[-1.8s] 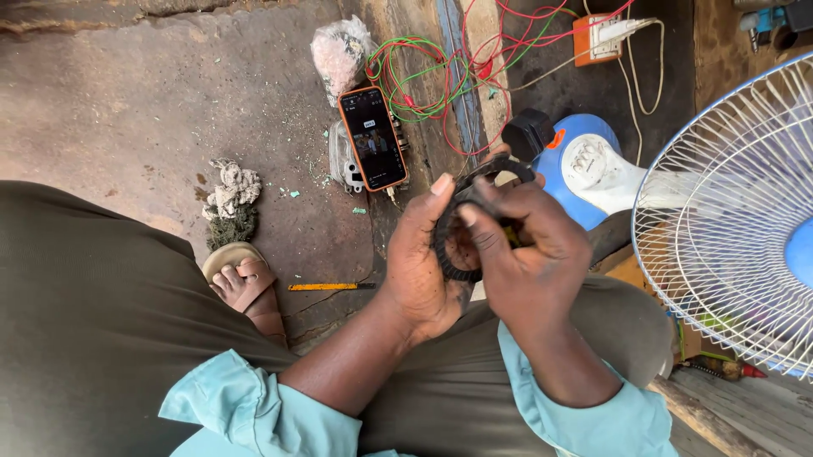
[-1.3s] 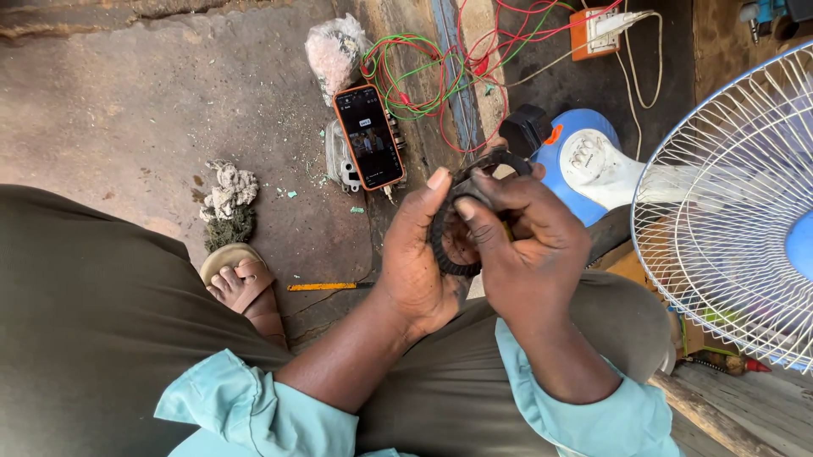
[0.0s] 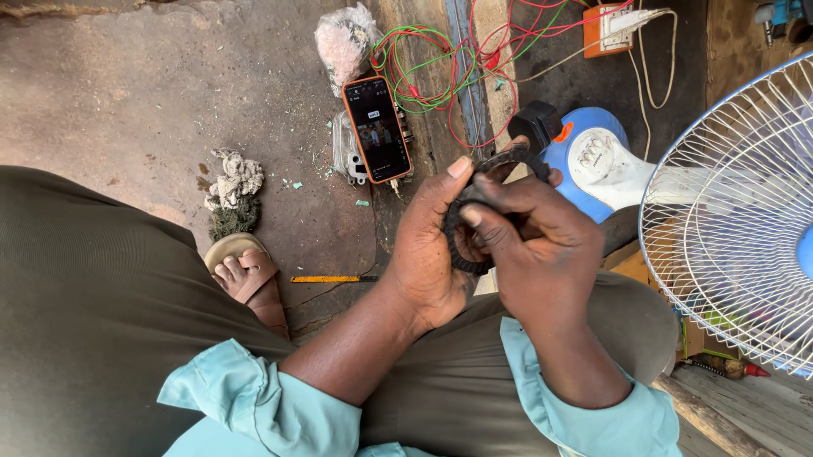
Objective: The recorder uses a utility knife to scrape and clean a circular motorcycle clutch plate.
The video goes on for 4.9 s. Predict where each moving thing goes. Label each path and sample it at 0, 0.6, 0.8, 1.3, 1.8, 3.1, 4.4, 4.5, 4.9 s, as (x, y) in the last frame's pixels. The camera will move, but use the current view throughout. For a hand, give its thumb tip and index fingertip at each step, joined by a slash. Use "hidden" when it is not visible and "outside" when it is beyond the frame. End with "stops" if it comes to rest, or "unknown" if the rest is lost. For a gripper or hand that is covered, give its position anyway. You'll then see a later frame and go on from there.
black ring-shaped clutch plate: (495, 211) (501, 213) (505, 213) (506, 211) (505, 212) (498, 229) (500, 224) stops
yellow utility knife with wide blade: (498, 213) (510, 247) (512, 247) (497, 212) (498, 206) (504, 196) (522, 231) (522, 230) (499, 204)
left hand: (454, 172)/(497, 178) (463, 169)/(518, 166) (466, 168)/(516, 172) (466, 162)/(531, 166) (463, 165)/(514, 168) (461, 178)/(512, 180) stops
right hand: (473, 211)/(483, 191) (494, 213)/(511, 179) (500, 211)/(518, 174) (486, 221)/(505, 198) (490, 209)/(507, 187) (503, 203)/(514, 195) (495, 208)/(513, 185) (497, 207)/(514, 189) (485, 202)/(498, 192)

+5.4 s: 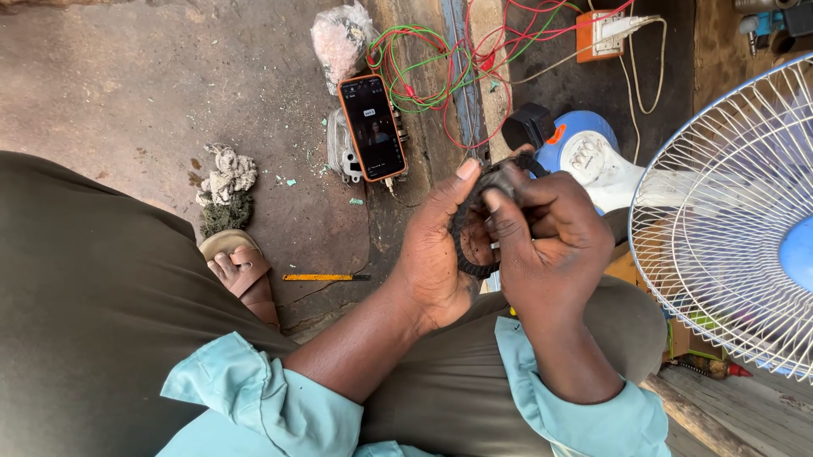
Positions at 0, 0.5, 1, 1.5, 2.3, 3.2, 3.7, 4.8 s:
black ring-shaped clutch plate: (499, 216) (492, 216) (501, 216) (500, 213) (497, 212) (514, 205) stops
yellow utility knife with wide blade: (506, 193) (514, 224) (503, 192) (516, 240) (508, 250) (499, 208) (494, 211) (486, 217)
left hand: (463, 169)/(503, 175) (453, 168)/(509, 166) (461, 173)/(509, 174) (458, 170)/(520, 165) (448, 164)/(530, 148) (511, 212)/(526, 132) (488, 216)/(526, 142) (484, 223)/(519, 144)
right hand: (498, 195)/(510, 194) (482, 200)/(494, 189) (496, 199)/(517, 180) (473, 222)/(498, 211) (477, 233)/(486, 206) (507, 220)/(512, 215) (502, 222)/(508, 206) (503, 233)/(505, 214)

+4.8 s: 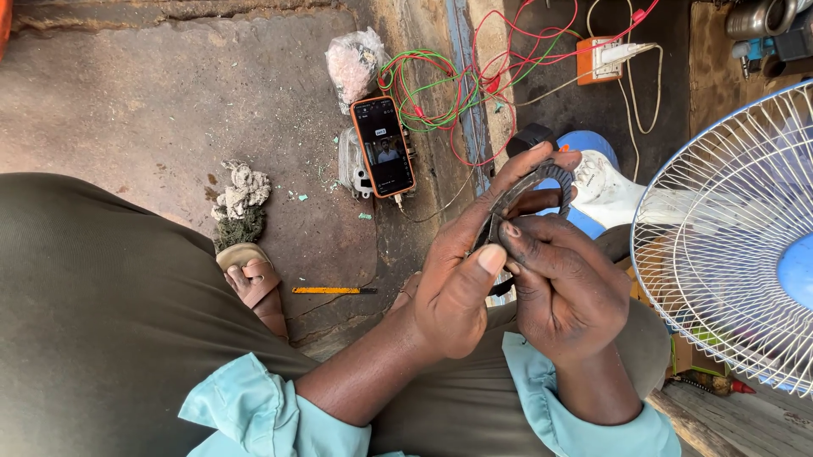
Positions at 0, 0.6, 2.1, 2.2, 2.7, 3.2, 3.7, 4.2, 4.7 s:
yellow utility knife with wide blade: (497, 234) (495, 242) (491, 255) (491, 255) (494, 242) (488, 256) (494, 261) (496, 259) (494, 253)
left hand: (498, 245)/(531, 164) (495, 258)/(530, 163) (489, 269)/(525, 162) (491, 267)/(527, 160) (490, 255)/(525, 162) (487, 272)/(527, 163) (487, 281)/(533, 163) (494, 280)/(528, 160) (495, 267)/(523, 163)
right hand: (514, 250)/(516, 231) (518, 259)/(516, 239) (501, 269)/(506, 253) (501, 270)/(506, 252) (507, 258)/(506, 243) (499, 274)/(504, 253) (509, 279)/(512, 257) (510, 275)/(512, 255) (514, 267)/(513, 252)

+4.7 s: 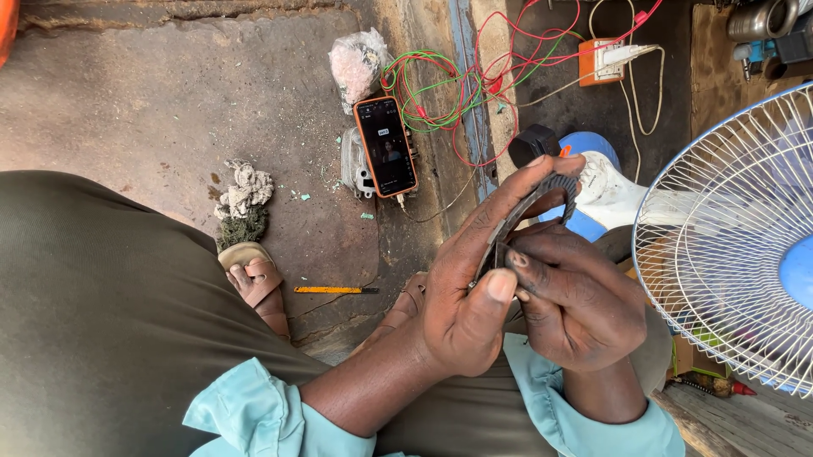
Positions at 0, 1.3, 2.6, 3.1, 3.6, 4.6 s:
yellow utility knife with wide blade: (500, 256) (495, 250) (496, 242) (495, 246) (494, 247) (493, 240)
left hand: (503, 272)/(532, 167) (498, 263)/(527, 161) (494, 260)/(531, 171) (496, 261)/(536, 173) (498, 260)/(532, 178) (492, 255)/(529, 178)

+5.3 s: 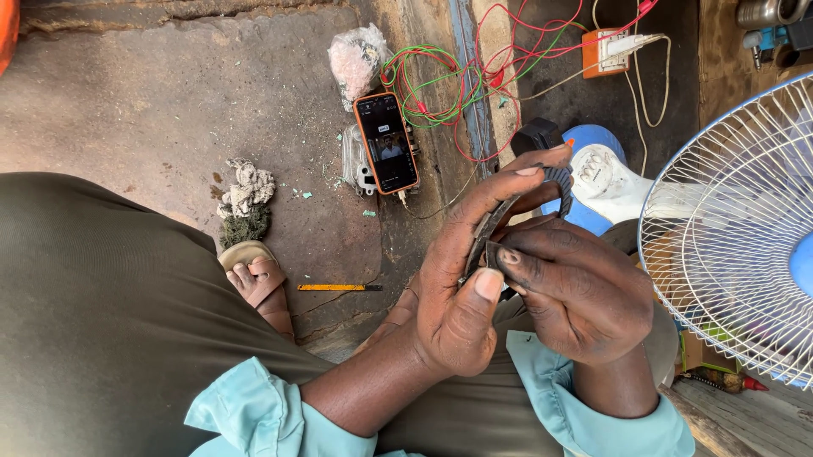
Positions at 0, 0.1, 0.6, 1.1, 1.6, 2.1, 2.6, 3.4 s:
yellow utility knife with wide blade: (493, 255) (490, 253) (493, 242) (491, 242) (487, 233) (489, 223) (493, 220) (520, 217)
left hand: (491, 273)/(526, 179) (492, 267)/(526, 178) (490, 256)/(526, 182) (492, 257)/(528, 183) (491, 245)/(522, 177) (490, 240)/(498, 146) (494, 262)/(509, 155) (475, 267)/(525, 149)
right hand: (506, 271)/(509, 248) (508, 267)/(508, 246) (508, 261)/(513, 242) (511, 260)/(510, 240) (503, 247)/(507, 228) (507, 234)/(508, 209) (509, 236)/(511, 206) (537, 217)/(539, 218)

